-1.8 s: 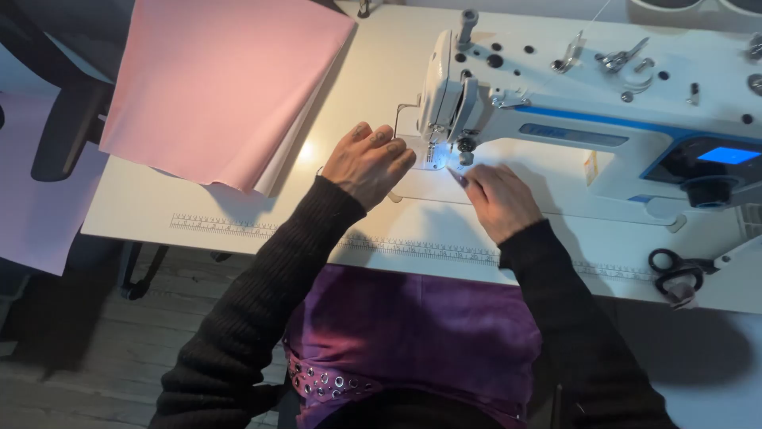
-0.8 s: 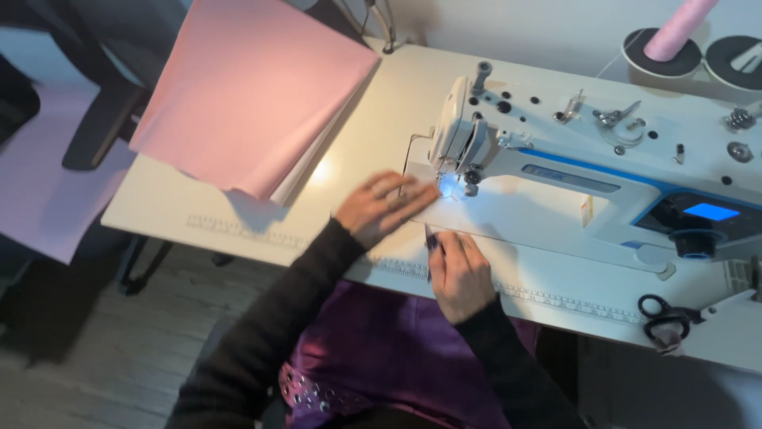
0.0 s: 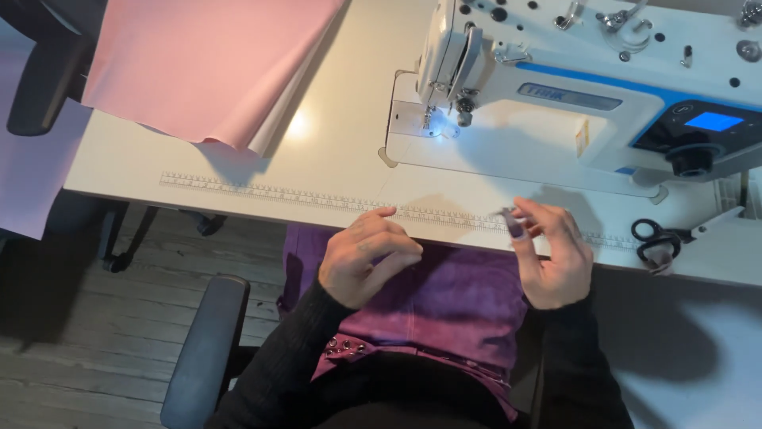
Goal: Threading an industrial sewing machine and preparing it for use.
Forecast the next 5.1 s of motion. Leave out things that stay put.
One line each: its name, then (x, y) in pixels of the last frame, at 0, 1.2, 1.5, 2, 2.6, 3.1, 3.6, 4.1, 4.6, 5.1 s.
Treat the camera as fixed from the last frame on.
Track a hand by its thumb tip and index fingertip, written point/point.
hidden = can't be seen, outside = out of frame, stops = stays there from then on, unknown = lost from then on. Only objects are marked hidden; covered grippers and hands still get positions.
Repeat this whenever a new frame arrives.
black-handled scissors: (676, 238) (676, 238) (676, 238) (676, 238) (676, 238) (670, 244) (652, 230) (652, 230) (659, 249) (621, 277)
pink sewing thread: (458, 232) (464, 283) (469, 279) (472, 303) (467, 286) (456, 276) (448, 272) (446, 276) (443, 274) (422, 263)
left hand: (416, 260)/(414, 254) (461, 295)/(480, 270) (463, 291)/(485, 254) (467, 336)/(478, 246) (458, 283)/(461, 283) (446, 279)/(455, 272) (437, 278)/(445, 271) (434, 281)/(445, 275) (430, 281)/(440, 274) (395, 247)/(407, 246)
right hand: (510, 230)/(520, 201) (474, 344)/(461, 359) (464, 339)/(455, 349) (540, 294)/(514, 307) (633, 248)/(649, 228) (649, 254)/(673, 251) outside (653, 294)/(702, 284) (649, 278)/(640, 285) (620, 311)/(595, 325)

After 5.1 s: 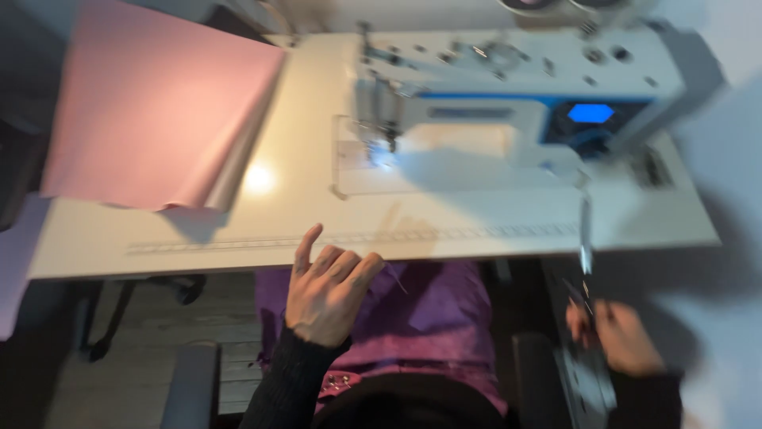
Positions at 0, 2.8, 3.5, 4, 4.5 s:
black-handled scissors: (587, 272) (628, 229) (626, 208) stops
pink sewing thread: (391, 272) (338, 257) (364, 262) (347, 268) (348, 263)
left hand: (365, 261)/(375, 258) (329, 265)/(342, 259) (369, 271)/(370, 266) (338, 280)/(327, 250) (338, 267)/(339, 264)
right hand: (592, 304)/(573, 321) (609, 257)/(588, 241) (381, 272)/(371, 263) (366, 272)/(359, 263) (364, 275)/(358, 268)

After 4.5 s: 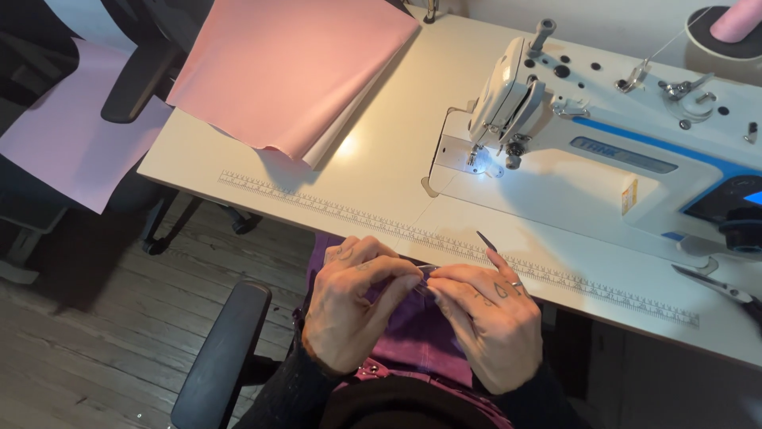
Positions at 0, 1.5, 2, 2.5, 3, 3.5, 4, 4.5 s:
pink sewing thread: (425, 281) (428, 260) (434, 191) (426, 194) (445, 197) (449, 197) (445, 197) (444, 202)
left hand: (417, 286)/(419, 282) (421, 267)/(426, 257) (376, 212)/(378, 200) (370, 206)/(368, 204) (357, 198)/(368, 202) (375, 208)/(378, 207) stops
right hand: (435, 297)/(431, 288) (432, 266)/(426, 268) (506, 233)/(498, 228) (456, 163)/(463, 164) (480, 168)/(485, 171) (479, 163)/(482, 165) stops

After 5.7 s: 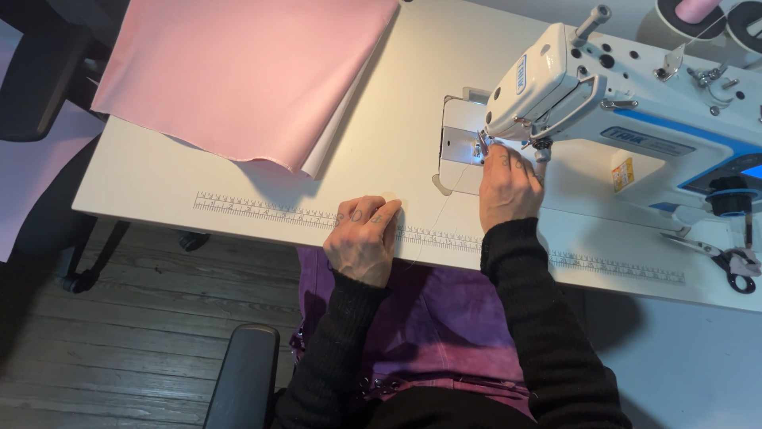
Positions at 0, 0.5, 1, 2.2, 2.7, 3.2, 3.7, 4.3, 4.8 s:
pink sewing thread: (455, 193) (453, 192) (454, 193) (462, 181) (468, 175) (472, 163) (475, 149) (474, 148) (471, 133)
left hand: (395, 205)/(397, 208) (394, 205)/(395, 207) (392, 205)/(396, 209) (393, 207)/(395, 210) (391, 208)/(394, 211) (411, 179)/(413, 168) (468, 149)/(472, 137) (476, 149)/(473, 145) (448, 108)/(443, 109)
right hand: (492, 149)/(495, 149) (483, 151)/(495, 150) (489, 149)/(494, 148) (484, 153)/(496, 151) (489, 151)/(494, 152) (480, 152)/(492, 151) (476, 162)/(486, 152) (470, 161)/(484, 157) (484, 173)/(500, 172)

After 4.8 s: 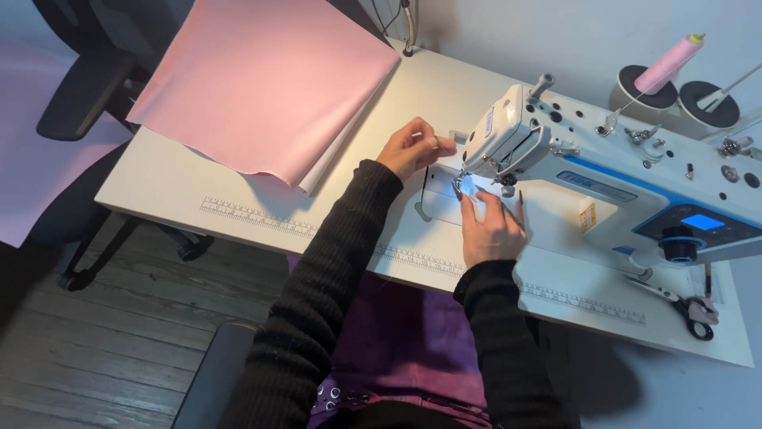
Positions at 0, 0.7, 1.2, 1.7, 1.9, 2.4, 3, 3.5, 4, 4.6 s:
pink sewing thread: (455, 161) (411, 196) (449, 267) (464, 277) (467, 277) (494, 278) (446, 287) (457, 269) (475, 261) (376, 235)
left hand: (436, 138)/(431, 138) (365, 199)/(365, 199) (436, 281)/(427, 260) (458, 290)/(450, 264) (462, 286)/(456, 263) (488, 279)/(489, 280) (455, 281)/(454, 279) (464, 275)/(463, 273) (477, 271)/(468, 270) (372, 237)/(367, 239)
right hand: (467, 197)/(481, 197) (513, 209)/(512, 220) (496, 263)/(486, 251) (481, 276)/(466, 267) (477, 273)/(477, 275) (508, 268)/(500, 272) (438, 292)/(436, 288) (456, 285)/(439, 270) (488, 282)/(468, 252) outside

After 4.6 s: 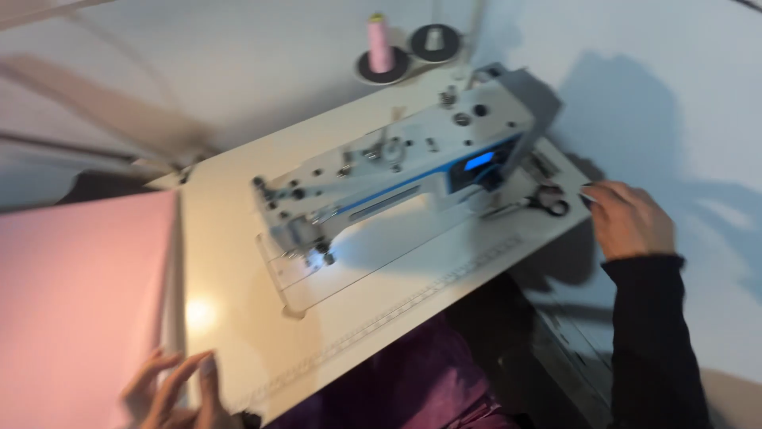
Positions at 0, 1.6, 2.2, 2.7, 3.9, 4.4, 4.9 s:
black-handled scissors: (532, 203) (541, 245) outside outside (561, 176) (528, 201) (473, 243)
pink sewing thread: (214, 354) (211, 392) (218, 403) (231, 404) (226, 376) (231, 337) (245, 342)
left hand: (211, 360)/(207, 367) (210, 397)/(216, 404) outside (239, 425)/outside (226, 385)/(224, 385) (223, 348)/(230, 350) (238, 354)/(243, 353)
right hand: (596, 210)/(585, 192) (541, 249)/(527, 259) outside outside (557, 186)/(578, 211) unknown

